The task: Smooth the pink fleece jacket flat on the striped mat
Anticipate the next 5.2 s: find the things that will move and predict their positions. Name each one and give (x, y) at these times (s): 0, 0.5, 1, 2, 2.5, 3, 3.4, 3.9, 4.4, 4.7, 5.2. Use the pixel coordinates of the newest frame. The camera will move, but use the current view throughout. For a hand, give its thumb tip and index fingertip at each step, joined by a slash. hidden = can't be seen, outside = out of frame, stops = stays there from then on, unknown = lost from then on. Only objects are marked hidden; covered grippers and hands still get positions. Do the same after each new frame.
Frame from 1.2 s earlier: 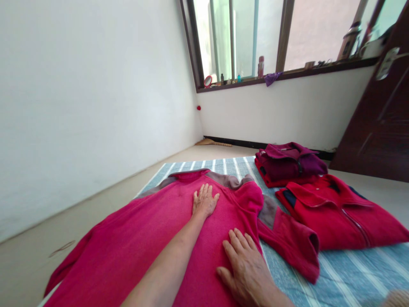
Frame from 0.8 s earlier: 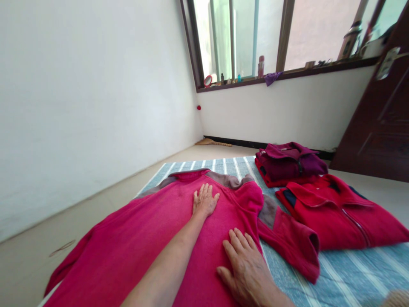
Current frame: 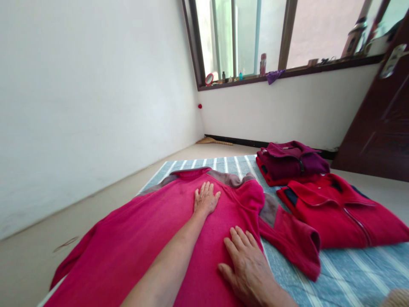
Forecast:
pink fleece jacket: (171, 235) (171, 235) (170, 259) (174, 247) (178, 245) (161, 284) (165, 285) (160, 299) outside outside outside
left hand: (218, 192)/(212, 185) (219, 192)/(214, 185) (224, 209)/(217, 199) (232, 216)/(229, 207) unknown
right hand: (218, 267)/(223, 240) (220, 267)/(223, 241) (224, 268)/(225, 244) (222, 263)/(222, 238) (229, 261)/(220, 240) (225, 264)/(227, 247) (231, 261)/(233, 243) (237, 268)/(238, 252) (244, 277)/(246, 257) (247, 276)/(247, 256) (249, 275)/(248, 255)

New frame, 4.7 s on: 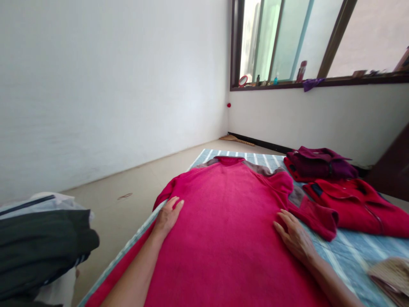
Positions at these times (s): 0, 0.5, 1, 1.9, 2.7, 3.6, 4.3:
left hand: (181, 201)/(180, 197) (163, 196)/(170, 196) (164, 196)/(172, 197) stops

